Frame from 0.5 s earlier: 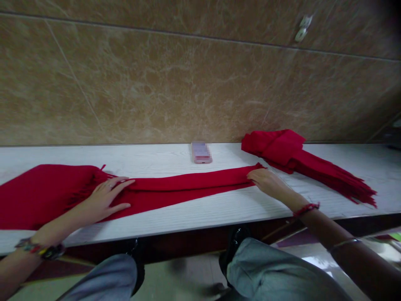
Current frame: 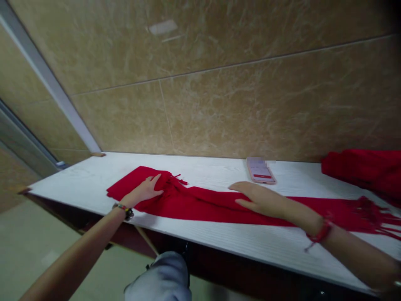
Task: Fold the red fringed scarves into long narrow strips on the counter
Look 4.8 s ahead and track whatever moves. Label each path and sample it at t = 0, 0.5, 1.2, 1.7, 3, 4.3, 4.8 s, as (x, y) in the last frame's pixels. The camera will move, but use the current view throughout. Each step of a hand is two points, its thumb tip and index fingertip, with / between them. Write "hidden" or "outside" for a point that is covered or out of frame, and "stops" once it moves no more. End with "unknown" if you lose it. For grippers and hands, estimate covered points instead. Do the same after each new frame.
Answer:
red fringed scarf: (210, 206) (188, 205) (199, 204) (197, 205) (202, 189) (221, 194) (210, 190)
right hand: (242, 202)/(233, 193) (217, 207)/(208, 195) (224, 198)/(215, 195) (259, 211)/(238, 199) (340, 217)/(301, 202) (335, 199)/(337, 202) (340, 197)/(336, 193)

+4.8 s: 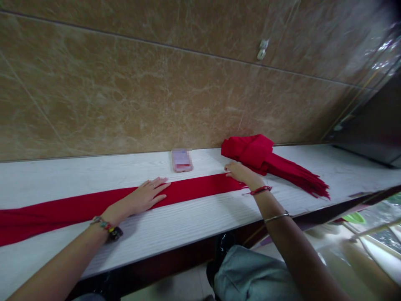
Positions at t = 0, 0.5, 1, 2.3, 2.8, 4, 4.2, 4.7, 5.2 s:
red fringed scarf: (116, 201) (125, 198) (125, 198) (98, 203) (95, 204) (118, 199) stops
left hand: (164, 194)/(168, 182) (167, 199)/(174, 186) (174, 197)/(179, 184) (133, 203)/(154, 195) (133, 202)/(156, 196) (161, 202)/(166, 188) (164, 200)/(166, 185) (165, 200)/(166, 185) (143, 202)/(144, 185)
right hand: (227, 173)/(225, 171) (207, 188)/(201, 179) (223, 179)/(219, 170) (192, 197)/(179, 193) (197, 194)/(181, 192) (218, 191)/(213, 180) (199, 188)/(197, 174) (237, 181)/(233, 175) (159, 202)/(157, 188)

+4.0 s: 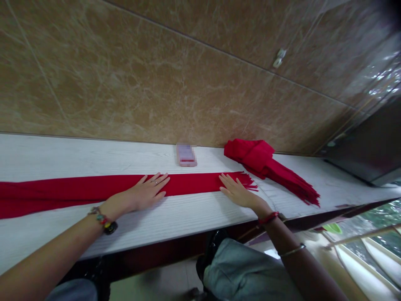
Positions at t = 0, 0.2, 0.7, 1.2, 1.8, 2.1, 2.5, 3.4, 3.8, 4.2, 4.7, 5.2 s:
red fringed scarf: (116, 186) (116, 186) (116, 186) (116, 186) (116, 186) (76, 192) (73, 191) (102, 190) stops
left hand: (165, 193)/(170, 180) (168, 191)/(170, 177) (169, 192)/(170, 177) (147, 191)/(148, 174) (114, 201)/(127, 184) (98, 196)/(126, 189) (94, 196)/(124, 187) (96, 190)/(109, 178) (107, 201)/(114, 183) (126, 192)/(131, 180) (152, 187)/(150, 173) (170, 187)/(168, 172)
right hand: (220, 189)/(215, 177) (203, 183)/(201, 170) (237, 181)/(233, 175) (164, 192)/(162, 178) (151, 199)/(146, 182) (146, 199)/(135, 193) (153, 194)/(134, 194) (134, 199)/(123, 188) (132, 202)/(122, 192) (140, 203)/(135, 187) (191, 190)/(188, 176) (226, 183)/(221, 175)

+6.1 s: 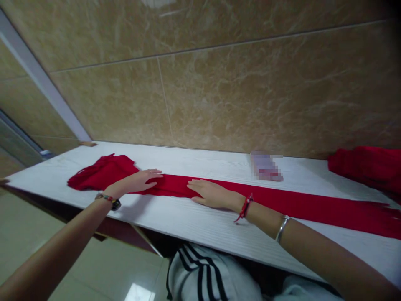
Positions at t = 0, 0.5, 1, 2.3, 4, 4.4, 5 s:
left hand: (159, 183)/(165, 177) (137, 178)/(144, 176) (134, 187)/(141, 183) (124, 187)/(136, 189) (172, 182)/(178, 175) (228, 187)/(227, 174) (223, 191)/(223, 179)
right hand: (193, 199)/(188, 187) (193, 195)/(186, 190) (200, 197)/(187, 195) (197, 203)/(186, 198) (345, 202)/(337, 189) (240, 192)/(236, 178) (254, 197)/(249, 183)

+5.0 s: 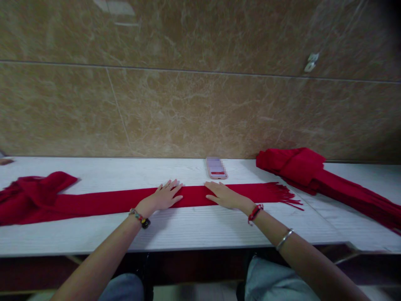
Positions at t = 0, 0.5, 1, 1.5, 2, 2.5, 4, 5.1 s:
red fringed scarf: (141, 199) (141, 199) (170, 197) (177, 195) (203, 181) (202, 194) (198, 198) (195, 197)
left hand: (181, 197)/(182, 185) (199, 199)/(204, 190) (214, 187)/(210, 188) (213, 184)/(210, 186) (242, 162)/(243, 158) (268, 179)/(269, 178) (262, 198)/(257, 184) (192, 199)/(188, 186)
right hand: (206, 197)/(203, 185) (232, 206)/(225, 204) (227, 203)/(225, 203) (222, 198)/(218, 198) (256, 178)/(246, 168) (283, 192)/(268, 183) (265, 184)/(256, 177) (251, 193)/(247, 183)

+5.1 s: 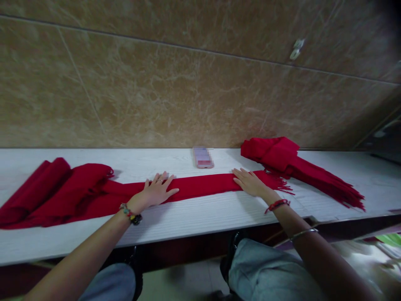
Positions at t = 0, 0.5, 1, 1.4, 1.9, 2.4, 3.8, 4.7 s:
red fringed scarf: (182, 188) (156, 195) (147, 198) (142, 200) (137, 199) (135, 200) (159, 194) (159, 194)
left hand: (178, 190)/(174, 177) (90, 173)/(79, 167) unknown
right hand: (235, 181)/(232, 172) (157, 195)/(151, 182) (144, 203)/(139, 192) (146, 202)/(140, 191) (149, 200)/(141, 197) (162, 203)/(148, 204) (186, 200)/(177, 189) (231, 181)/(226, 171)

